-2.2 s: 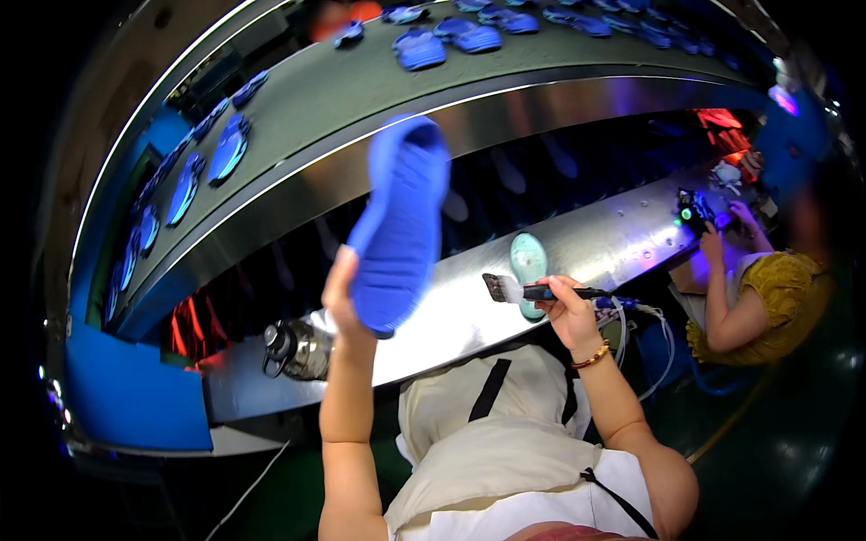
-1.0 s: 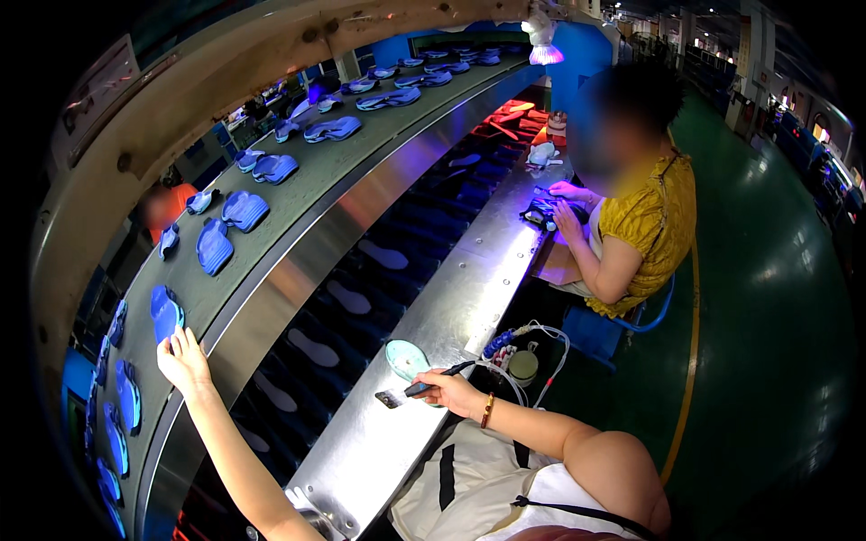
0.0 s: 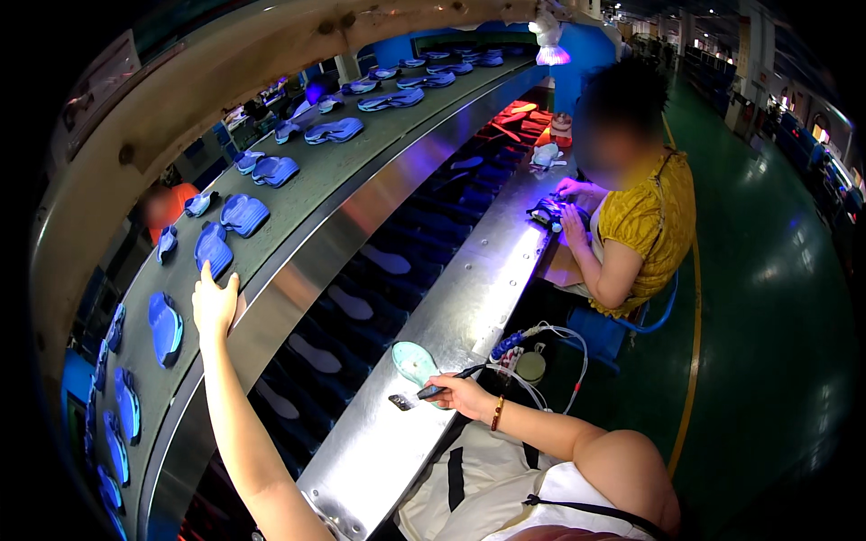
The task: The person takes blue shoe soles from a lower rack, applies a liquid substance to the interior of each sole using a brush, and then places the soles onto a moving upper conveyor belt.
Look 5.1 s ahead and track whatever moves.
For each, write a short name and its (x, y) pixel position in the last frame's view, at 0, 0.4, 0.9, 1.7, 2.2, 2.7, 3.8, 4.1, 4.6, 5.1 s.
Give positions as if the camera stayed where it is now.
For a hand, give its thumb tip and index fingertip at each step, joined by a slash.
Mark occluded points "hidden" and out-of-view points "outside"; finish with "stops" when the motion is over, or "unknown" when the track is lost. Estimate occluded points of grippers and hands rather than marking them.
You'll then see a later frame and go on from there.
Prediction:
black-handled glue brush with hose: (433, 390) (430, 390) (429, 392) (430, 392) (440, 386) (447, 373) (382, 389) (372, 401) (384, 405) (408, 434)
blue shoe sole: (211, 250) (209, 250) (211, 263) (210, 266) (220, 289) (269, 367) (377, 436) (379, 432) (366, 442) (339, 447)
left hand: (233, 277)/(204, 262) (228, 278)/(202, 264) (228, 275)/(209, 272) (225, 274)/(207, 273) (214, 306)/(206, 310) (272, 422)/(279, 388) (339, 443)/(378, 405) (342, 437)/(367, 403) (326, 446)/(371, 411) (303, 463)/(344, 414)
right hand: (432, 380)/(428, 384) (429, 380)/(424, 385) (429, 381)/(424, 386) (430, 382)/(425, 386) (443, 373)/(437, 378) (451, 362)/(443, 365) (382, 385)/(376, 384) (367, 409)/(361, 403) (383, 420)/(375, 414) (405, 446)/(391, 442)

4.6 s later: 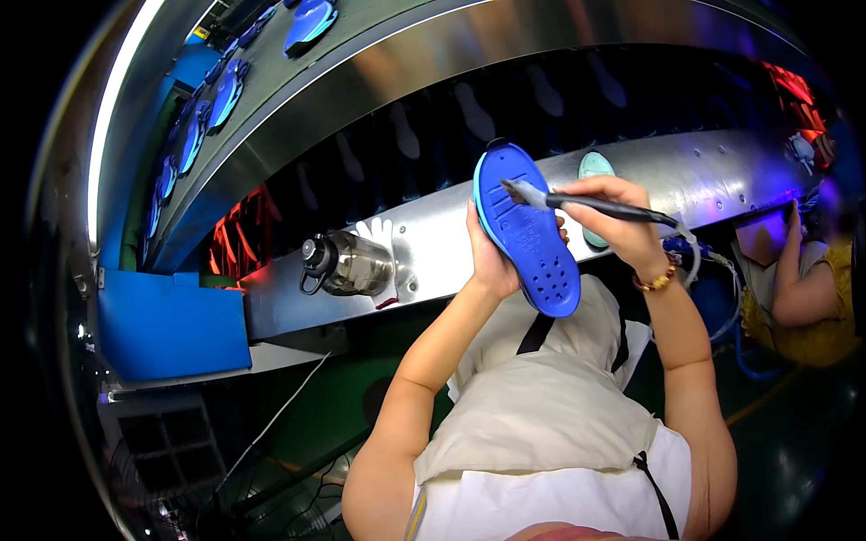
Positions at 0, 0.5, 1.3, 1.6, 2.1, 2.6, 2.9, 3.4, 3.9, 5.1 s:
black-handled glue brush with hose: (579, 204) (585, 256) (579, 256) (576, 231) (578, 268) (607, 244) (607, 237) (576, 231) (560, 260) (554, 278)
blue shoe sole: (525, 227) (505, 213) (468, 185) (489, 165) (564, 202) (542, 244) (526, 237) (519, 245) (501, 236) (487, 173)
left hand: (465, 201)/(543, 198) (430, 204)/(525, 181) (394, 188)/(478, 148) (424, 183)/(505, 152) (510, 205)/(542, 207) (502, 224)/(530, 235) (468, 219)/(504, 231) (455, 206)/(532, 202) (431, 203)/(502, 179) (445, 195)/(490, 167)
right hand: (566, 219)/(559, 206) (570, 267)/(560, 250) (577, 266)/(567, 252) (585, 228)/(574, 220) (572, 288)/(559, 271) (599, 280)/(585, 264) (600, 267)/(588, 251) (566, 235)/(562, 226) (549, 267)/(547, 254) (547, 279)/(541, 267)

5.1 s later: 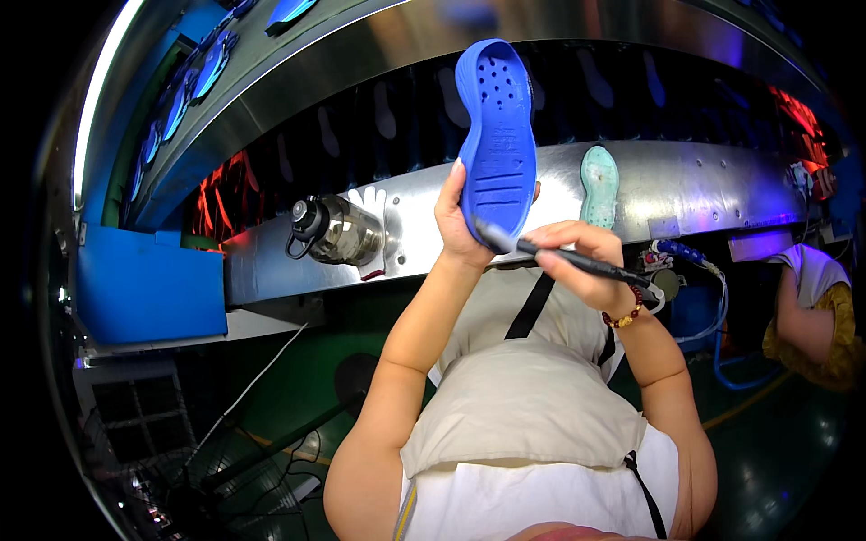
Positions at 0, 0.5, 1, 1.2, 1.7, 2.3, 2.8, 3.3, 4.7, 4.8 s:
black-handled glue brush with hose: (558, 256) (561, 264) (586, 259) (605, 267) (575, 234) (579, 243) (555, 241) (554, 240) (620, 214) (619, 213)
blue shoe sole: (497, 145) (511, 142) (552, 228) (542, 239) (532, 210) (505, 188) (487, 166) (486, 167) outside outside
left hand: (453, 162)/(500, 139) (462, 155)/(509, 142) (530, 203)/(549, 219) (524, 212)/(540, 226) (497, 196)/(531, 203) (467, 182)/(505, 182) (481, 172)/(481, 160) (483, 176)/(478, 170) outside outside
right hand: (549, 256)/(545, 243) (550, 275)/(546, 261) (582, 281)/(570, 267) (590, 282)/(576, 270) (566, 233)/(561, 222) (576, 237)/(563, 235) (548, 252)/(519, 229) (532, 251)/(519, 230) (615, 211)/(627, 178) (614, 210)/(627, 177)

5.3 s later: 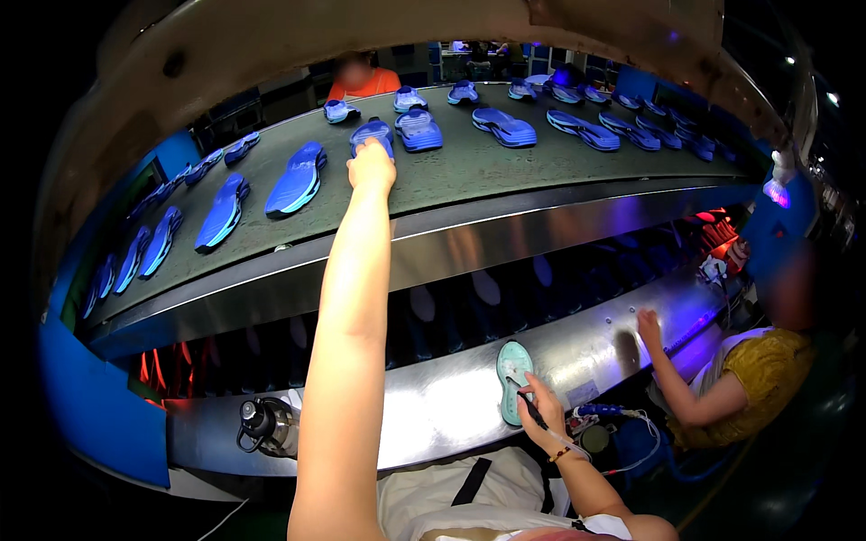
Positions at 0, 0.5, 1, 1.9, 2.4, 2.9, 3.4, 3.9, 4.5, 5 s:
black-handled glue brush with hose: (529, 404) (529, 406) (544, 397) (491, 441) (489, 452) (513, 424) (496, 382) (473, 404) (490, 428) (497, 416)
blue shoe sole: (372, 141) (457, 147) (401, 214) (455, 424) (428, 401) (402, 388) (457, 415) (458, 407) (450, 412) (430, 393)
left hand: (391, 159)/(370, 145) (442, 168)/(430, 158) (354, 219)/(348, 217) (458, 434)/(472, 432) (435, 406)/(450, 399) (405, 392)/(410, 374) (408, 401)/(468, 391) (416, 395)/(457, 381) (392, 398)/(452, 383) (371, 388)/(446, 372)
right hand: (523, 402)/(528, 375) (522, 405)/(527, 377) (536, 396)/(557, 356) (488, 434)/(462, 400) (490, 456)/(456, 432) (502, 430)/(503, 414) (501, 380)/(494, 372) (461, 407)/(458, 393) (483, 436)/(475, 423) (486, 428)/(480, 415)

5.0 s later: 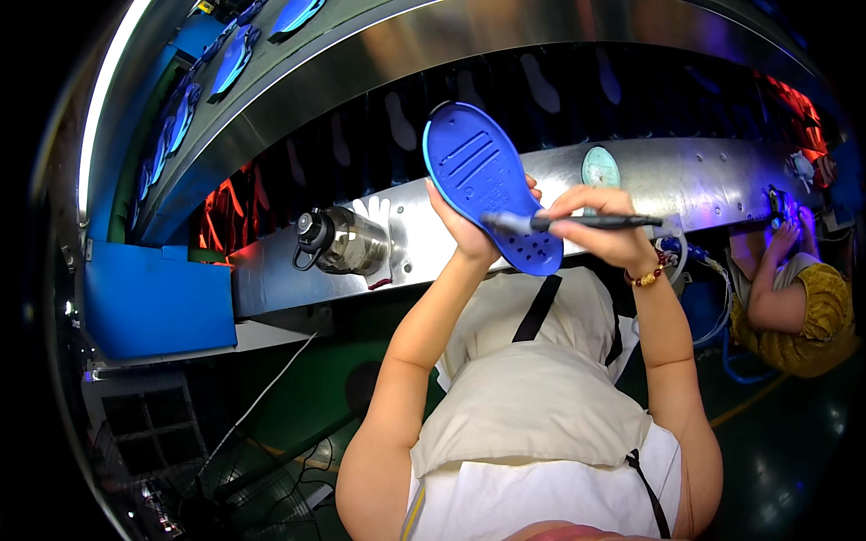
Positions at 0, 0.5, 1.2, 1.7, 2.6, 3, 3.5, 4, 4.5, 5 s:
black-handled glue brush with hose: (568, 222) (583, 257) (582, 266) (591, 262) (585, 222) (573, 294) (583, 227) (588, 275) (592, 224) (591, 234)
blue shoe sole: (490, 188) (463, 176) (528, 162) (558, 233) (487, 208) (495, 217) (501, 202) (494, 191) (504, 170) (527, 142)
left hand: (420, 183)/(510, 164) (389, 180)/(476, 141) (471, 182)/(521, 178) (528, 221)/(547, 222) (431, 179)/(501, 161) (434, 187)/(504, 172) (433, 177)/(502, 153) (420, 169)/(496, 148) (441, 143)/(510, 129) (485, 156)/(532, 136)
right hand: (554, 234)/(549, 217) (578, 276)/(568, 260) (571, 273)/(560, 257) (588, 284)/(576, 269) (577, 232)/(570, 213) (560, 302)/(556, 292) (566, 237)/(559, 221) (580, 286)/(568, 269) (591, 229)/(585, 218) (587, 240)/(580, 224)

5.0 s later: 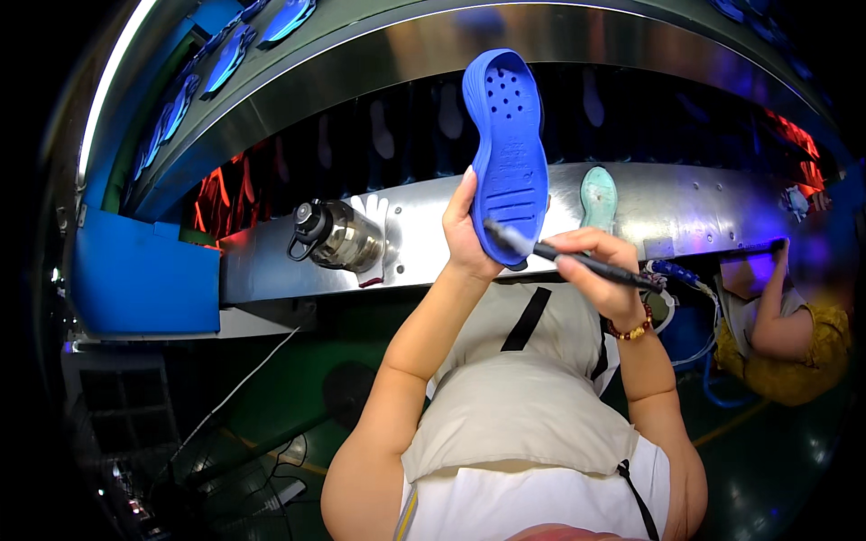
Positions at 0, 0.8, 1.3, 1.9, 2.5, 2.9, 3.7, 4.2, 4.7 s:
black-handled glue brush with hose: (566, 258) (579, 272) (606, 256) (612, 188) (614, 221) (622, 223) (615, 228) (617, 228) (642, 233)
blue shoe sole: (507, 158) (564, 210) (548, 241) (544, 203) outside outside stops
left hand: (463, 169)/(515, 151) (529, 185)/(556, 197) (534, 212)/(547, 227) (512, 190)/(545, 197) outside outside outside outside outside
right hand: (561, 264)/(555, 248) (575, 289)/(566, 273) (601, 273)/(588, 258) (604, 184)/(602, 177) (626, 214)/(615, 212) (630, 214)/(621, 215) (628, 220)/(618, 221) (626, 221)/(618, 221) (653, 223)/(644, 223)

